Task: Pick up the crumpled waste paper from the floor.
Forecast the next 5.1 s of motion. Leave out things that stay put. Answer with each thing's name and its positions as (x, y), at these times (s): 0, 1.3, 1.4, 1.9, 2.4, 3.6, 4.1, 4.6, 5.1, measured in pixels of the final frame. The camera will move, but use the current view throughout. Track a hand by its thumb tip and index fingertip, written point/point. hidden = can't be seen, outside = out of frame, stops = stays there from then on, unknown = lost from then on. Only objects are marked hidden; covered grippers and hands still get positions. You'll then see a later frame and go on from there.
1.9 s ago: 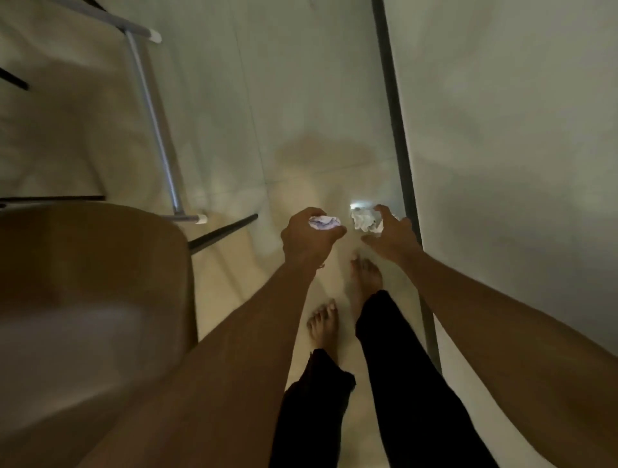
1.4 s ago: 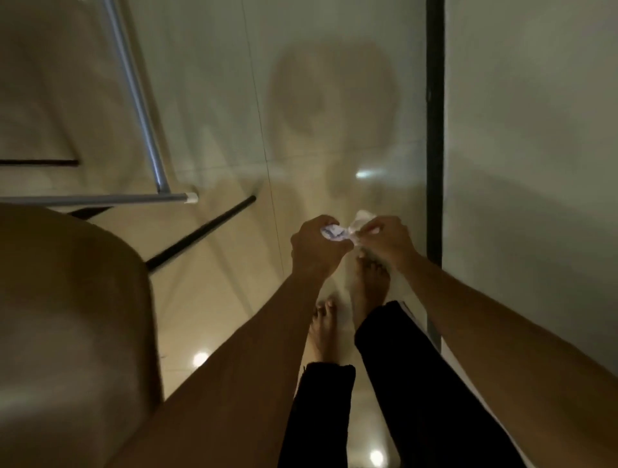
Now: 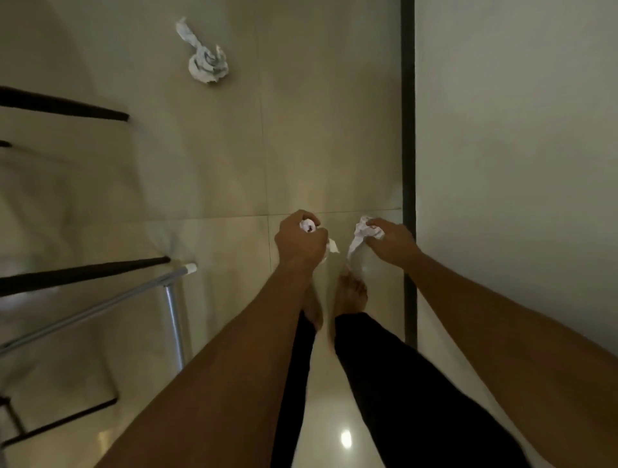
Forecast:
bunch of crumpled paper: (311, 229) outside outside (146, 27) outside hidden hidden outside outside
long twisted crumpled paper: (205, 60) (205, 60) (205, 60) (197, 46) outside hidden hidden hidden hidden
left hand: (319, 236)/(320, 230) outside outside (150, 21)/(150, 21) outside unknown
right hand: (364, 240)/(367, 227) outside outside (202, 69)/(198, 52) outside unknown

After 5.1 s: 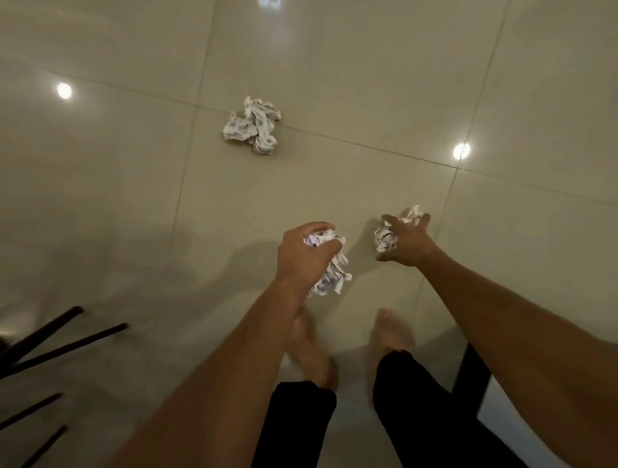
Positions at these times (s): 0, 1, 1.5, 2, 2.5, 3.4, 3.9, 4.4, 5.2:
bunch of crumpled paper: (328, 261) (156, 171) outside outside outside outside outside outside outside
crumpled printed paper: (394, 232) (253, 107) hidden hidden hidden hidden hidden hidden hidden
crumpled printed paper: (254, 125) (241, 133) (5, 67) hidden hidden hidden hidden hidden hidden
left hand: (340, 244)/(336, 232) (162, 158)/(152, 146) outside outside outside outside unknown
right hand: (373, 259)/(383, 220) (247, 153)/(231, 116) outside outside outside outside outside outside outside

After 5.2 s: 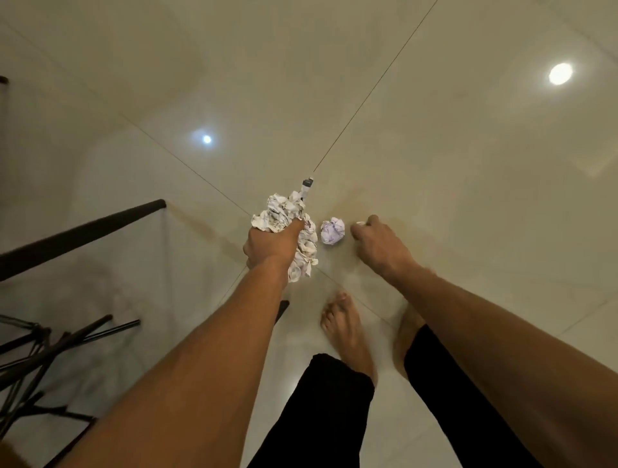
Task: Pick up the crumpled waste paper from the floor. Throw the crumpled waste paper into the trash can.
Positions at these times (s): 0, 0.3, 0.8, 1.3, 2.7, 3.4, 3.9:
bunch of crumpled paper: (291, 232) (282, 230) hidden hidden outside hidden hidden
small crumpled paper scrap: (361, 225) (344, 206) hidden hidden hidden hidden hidden
small white paper ball: (332, 231) (325, 211) hidden hidden hidden hidden hidden
right hand: (370, 242)/(359, 235) (341, 234)/(334, 215) unknown

